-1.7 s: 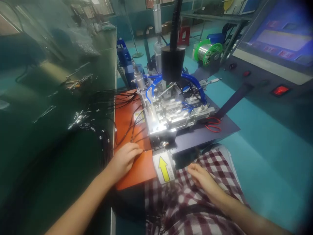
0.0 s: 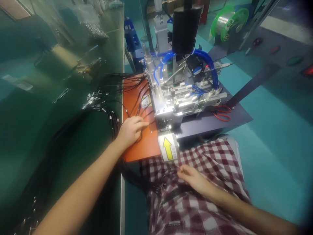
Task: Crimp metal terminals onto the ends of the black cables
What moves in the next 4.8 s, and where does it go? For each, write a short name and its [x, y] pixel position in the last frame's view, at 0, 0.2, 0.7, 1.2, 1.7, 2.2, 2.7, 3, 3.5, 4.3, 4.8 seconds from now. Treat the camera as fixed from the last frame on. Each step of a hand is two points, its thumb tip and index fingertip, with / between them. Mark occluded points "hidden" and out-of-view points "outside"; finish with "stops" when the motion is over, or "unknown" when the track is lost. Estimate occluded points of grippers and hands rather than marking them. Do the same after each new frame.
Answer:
black cable with stripped wire ends: hidden hidden [162, 190] [176, 160] [175, 153] [179, 159] [177, 155] [174, 152] [171, 144] [169, 137] [170, 139]
left hand: [141, 126]/[148, 126] [142, 125]/[148, 125] [142, 124]/[147, 124] [173, 164]/[174, 176] [174, 157]/[175, 156] [180, 161]/[179, 166] [177, 157]/[176, 162] [174, 153]/[173, 158] [172, 143]/[170, 148] [170, 137]/[169, 141] [169, 138]/[166, 142]
right hand: [177, 174]/[181, 178] [171, 185]/[168, 182] [168, 194]/[168, 197] [182, 168]/[178, 155] [182, 154]/[183, 162] [181, 155]/[183, 161] [180, 155]/[179, 155] [177, 152]/[177, 155] [177, 144]/[175, 143] [171, 139]/[171, 138] [171, 141]/[174, 145]

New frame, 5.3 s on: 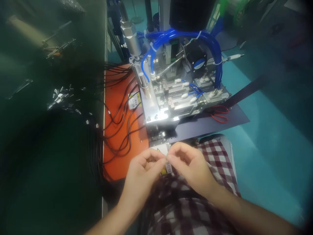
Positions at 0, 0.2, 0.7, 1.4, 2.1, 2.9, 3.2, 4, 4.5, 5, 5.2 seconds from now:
black cable with stripped wire ends: [166, 157] [165, 156] [163, 154] [163, 154] [167, 163] [177, 189] [176, 191] [177, 197] [168, 178] [170, 184] [171, 186]
left hand: [166, 159]/[162, 165] [163, 157]/[160, 161] [163, 154]/[161, 160] [162, 154]/[160, 159] [167, 164]/[164, 168] [176, 191]/[173, 195] [176, 191]/[173, 195] [176, 197]/[175, 199] [167, 180]/[167, 177] [167, 184]/[166, 183] [169, 188]/[168, 187]
right hand: [167, 156]/[171, 161] [165, 154]/[170, 162] [167, 153]/[168, 159] [165, 156]/[166, 159] [170, 161]/[171, 166] [182, 184]/[183, 193] [184, 193]/[182, 198] [183, 198]/[180, 201] [170, 181]/[174, 184] [176, 176]/[174, 179] [174, 182]/[174, 188]

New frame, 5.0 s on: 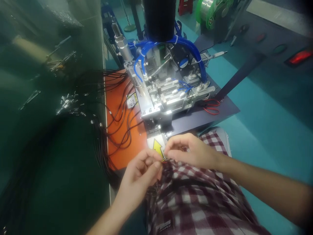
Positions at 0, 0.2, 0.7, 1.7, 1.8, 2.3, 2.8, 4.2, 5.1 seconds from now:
black cable with stripped wire ends: [163, 161] [164, 163] [172, 180] [169, 178] [169, 178] [164, 173] [164, 173] [170, 179] [167, 171]
left hand: [160, 161]/[161, 162] [162, 164]/[162, 165] [170, 181]/[171, 180] [166, 179]/[166, 180] [166, 180]/[166, 181] [160, 174]/[159, 176] [160, 173]/[159, 177] [166, 180]/[168, 182] [166, 173]/[167, 177]
right hand: [168, 155]/[166, 158] [167, 160]/[167, 165] [176, 180]/[177, 182] [172, 179]/[170, 180] [172, 179]/[170, 180] [164, 171]/[164, 171] [163, 171]/[164, 171] [172, 175]/[172, 178] [168, 173]/[169, 173]

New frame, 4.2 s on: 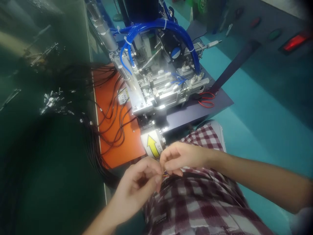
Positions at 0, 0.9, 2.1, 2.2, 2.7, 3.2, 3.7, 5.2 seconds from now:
black cable with stripped wire ends: [163, 175] [161, 166] [155, 161] [155, 156] [148, 135] [146, 125] stops
left hand: [159, 176]/[161, 178] [159, 169]/[161, 172] [159, 162]/[156, 167] [156, 156]/[154, 160] [148, 137]/[148, 140] [147, 123]/[146, 130] [144, 123]/[144, 129] [148, 125]/[145, 131]
right hand: [165, 171]/[165, 173] [162, 169]/[163, 169] [159, 160]/[159, 163] [157, 146]/[157, 151] [150, 135]/[151, 139] [149, 126]/[150, 126] stops

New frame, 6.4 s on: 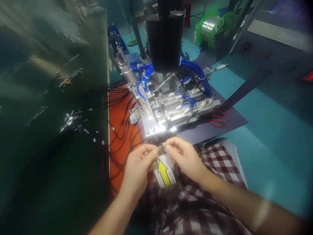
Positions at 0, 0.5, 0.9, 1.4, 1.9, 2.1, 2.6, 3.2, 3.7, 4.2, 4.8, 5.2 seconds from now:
left hand: [160, 149]/[158, 154] [165, 152]/[162, 156] [162, 151]/[161, 155] [161, 149]/[158, 155] [163, 148]/[161, 151] [163, 147]/[160, 152] [157, 151]/[158, 150] [155, 151]/[155, 148] [151, 150]/[159, 145] stops
right hand: [164, 148]/[165, 150] [165, 150]/[165, 152] [164, 149]/[163, 150] [165, 145]/[165, 150] [164, 148]/[165, 148] [163, 145]/[165, 147] [163, 143]/[165, 146] [166, 143]/[168, 147] stops

